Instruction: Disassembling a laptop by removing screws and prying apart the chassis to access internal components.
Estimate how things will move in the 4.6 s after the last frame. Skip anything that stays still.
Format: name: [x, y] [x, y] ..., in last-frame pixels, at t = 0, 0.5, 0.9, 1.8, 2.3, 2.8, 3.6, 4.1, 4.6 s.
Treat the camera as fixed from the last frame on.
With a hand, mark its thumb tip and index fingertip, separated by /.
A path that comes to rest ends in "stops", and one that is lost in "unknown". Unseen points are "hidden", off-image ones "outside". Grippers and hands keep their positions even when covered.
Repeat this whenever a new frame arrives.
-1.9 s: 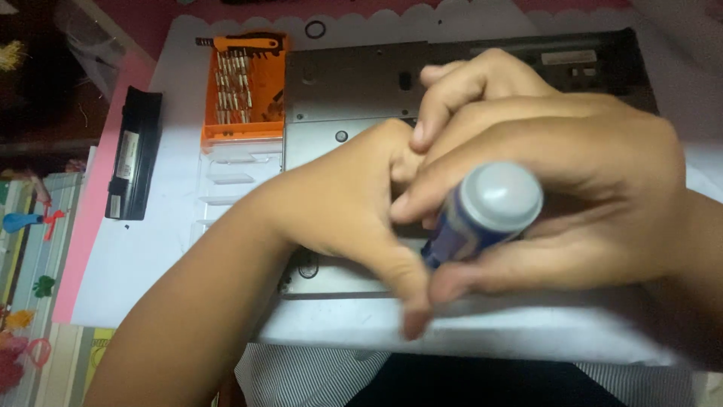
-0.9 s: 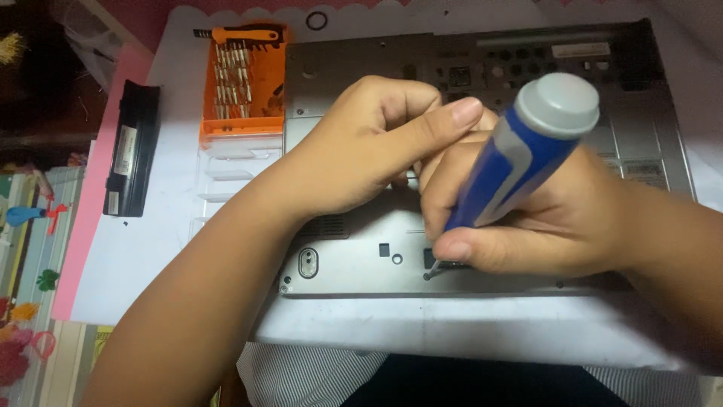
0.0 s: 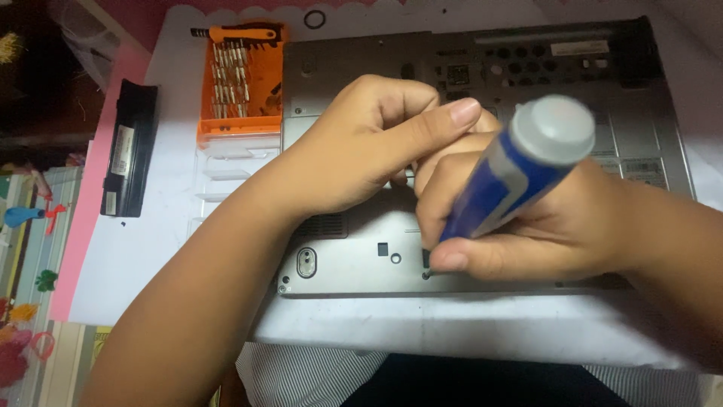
blue and grey screwdriver: [486, 198] [469, 271] [461, 235] [453, 263] [484, 268] [501, 277] [505, 250] stops
left hand: [469, 112]/[436, 166] [475, 116]/[467, 167] [412, 158]/[514, 123] [454, 258]/[504, 183] [440, 132]/[526, 111] [469, 154]/[466, 137] [469, 160]/[459, 143] stops
right hand: [439, 261]/[435, 251] [450, 300]/[415, 264] [481, 270]/[408, 260] [450, 292]/[408, 226] [446, 321]/[427, 274] [451, 315]/[436, 283] [450, 298]/[428, 271] [452, 300]/[431, 266] [452, 299]/[431, 266]

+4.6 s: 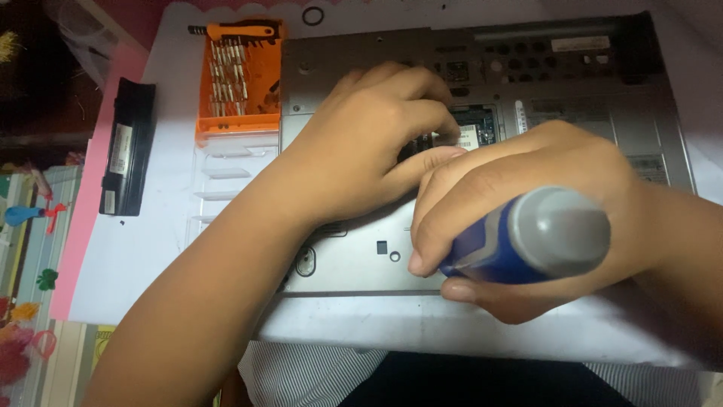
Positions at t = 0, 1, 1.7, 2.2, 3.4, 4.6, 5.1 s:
blue and grey screwdriver: [495, 245] [494, 249] [498, 262] [502, 246] [496, 245] [440, 242] [451, 207]
left hand: [463, 159]/[454, 138] [463, 157]/[454, 139] [466, 159]/[453, 140] [463, 157]/[452, 141] [462, 159]/[453, 141] [457, 132]/[467, 118] [434, 124]/[461, 115]
right hand: [443, 296]/[422, 263] [441, 298]/[423, 269] [437, 305]/[426, 278] [443, 298]/[429, 264] [442, 296]/[425, 266] [454, 255]/[388, 246] [451, 263]/[413, 199]

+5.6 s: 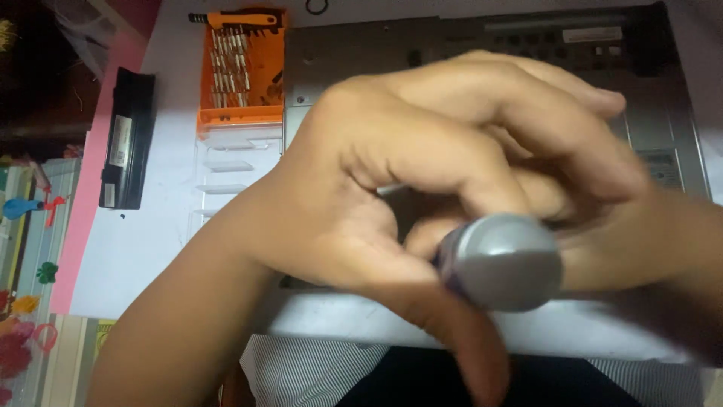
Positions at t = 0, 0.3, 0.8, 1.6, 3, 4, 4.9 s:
blue and grey screwdriver: [474, 262] [508, 240] [484, 227] [496, 229] [467, 128] [463, 130] [493, 151]
left hand: [290, 81]/[307, 77] [307, 108]/[323, 102] [318, 127]/[334, 119] [316, 141]/[336, 132] outside/[420, 32] [340, 0]/[420, 37] [349, 6]/[423, 41]
right hand: [478, 287]/[413, 238] [455, 304]/[414, 273] [467, 290]/[411, 239] [498, 289]/[424, 221] [431, 200]/[424, 156] [417, 185]/[426, 159] [440, 212]/[448, 187]

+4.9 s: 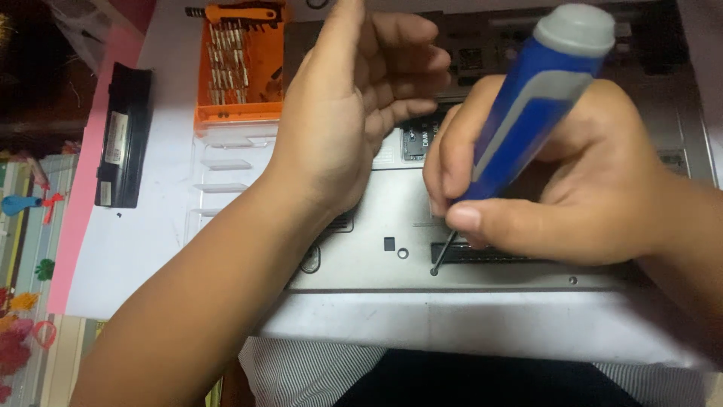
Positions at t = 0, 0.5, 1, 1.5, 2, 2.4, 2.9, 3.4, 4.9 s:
blue and grey screwdriver: [505, 149] [524, 168] [523, 179] [517, 179] [536, 178] [529, 187] outside outside outside
grey Dell laptop: [488, 146] [488, 146] [488, 146] [488, 146] [488, 146] [488, 146] [488, 146] [488, 146] [623, 138]
left hand: outside/[430, 34] outside/[432, 33] outside/[432, 36] outside/[432, 35] outside/[432, 35] outside/[430, 38] outside/[430, 38] [442, 10]/[454, 59] [395, 346]/[321, 277]
right hand: [449, 213]/[457, 186] [457, 233]/[463, 200] [451, 258]/[453, 212] [444, 259]/[451, 200] [459, 260]/[455, 206] [451, 267]/[453, 219] [695, 100]/outside [722, 155]/outside outside

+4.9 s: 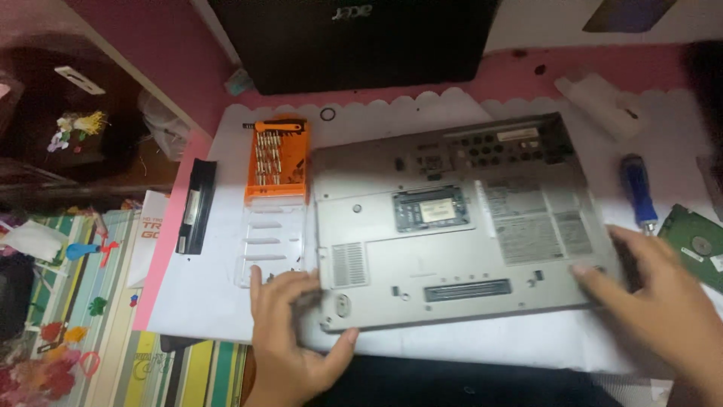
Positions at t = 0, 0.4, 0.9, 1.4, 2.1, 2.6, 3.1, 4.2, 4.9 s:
grey Dell laptop: [454, 218] [469, 228] [469, 227] [467, 230] [477, 245] [514, 206] [531, 121] [485, 308] [481, 315]
Dell laptop screen lid: hidden hidden hidden hidden hidden [510, 250] [505, 207] [484, 304] [483, 320]
left hand: [357, 329]/[317, 288] [367, 360]/[333, 305] [365, 353]/[333, 297] [361, 353]/[328, 291] [327, 364]/[295, 303] [274, 297]/[281, 197] [211, 261]/[264, 156] [381, 273]/[358, 220] outside/[345, 324]
right hand: [581, 269]/[604, 229] [604, 264]/[621, 232] [600, 252]/[607, 236] [604, 247]/[618, 232] [691, 279]/[660, 236] outside outside [602, 229]/[642, 185] outside/[434, 348]

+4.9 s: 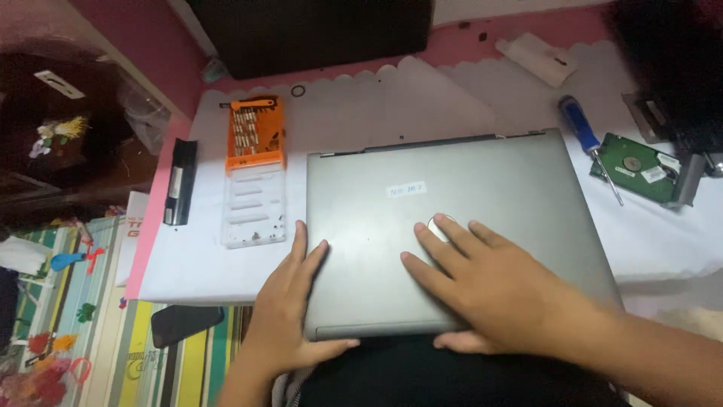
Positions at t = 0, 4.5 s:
grey Dell laptop: [452, 240] [462, 254]
Dell laptop screen lid: [448, 230] [352, 34]
left hand: [358, 345]/[325, 245] [166, 121]/[159, 89]
right hand: [441, 347]/[407, 258] outside

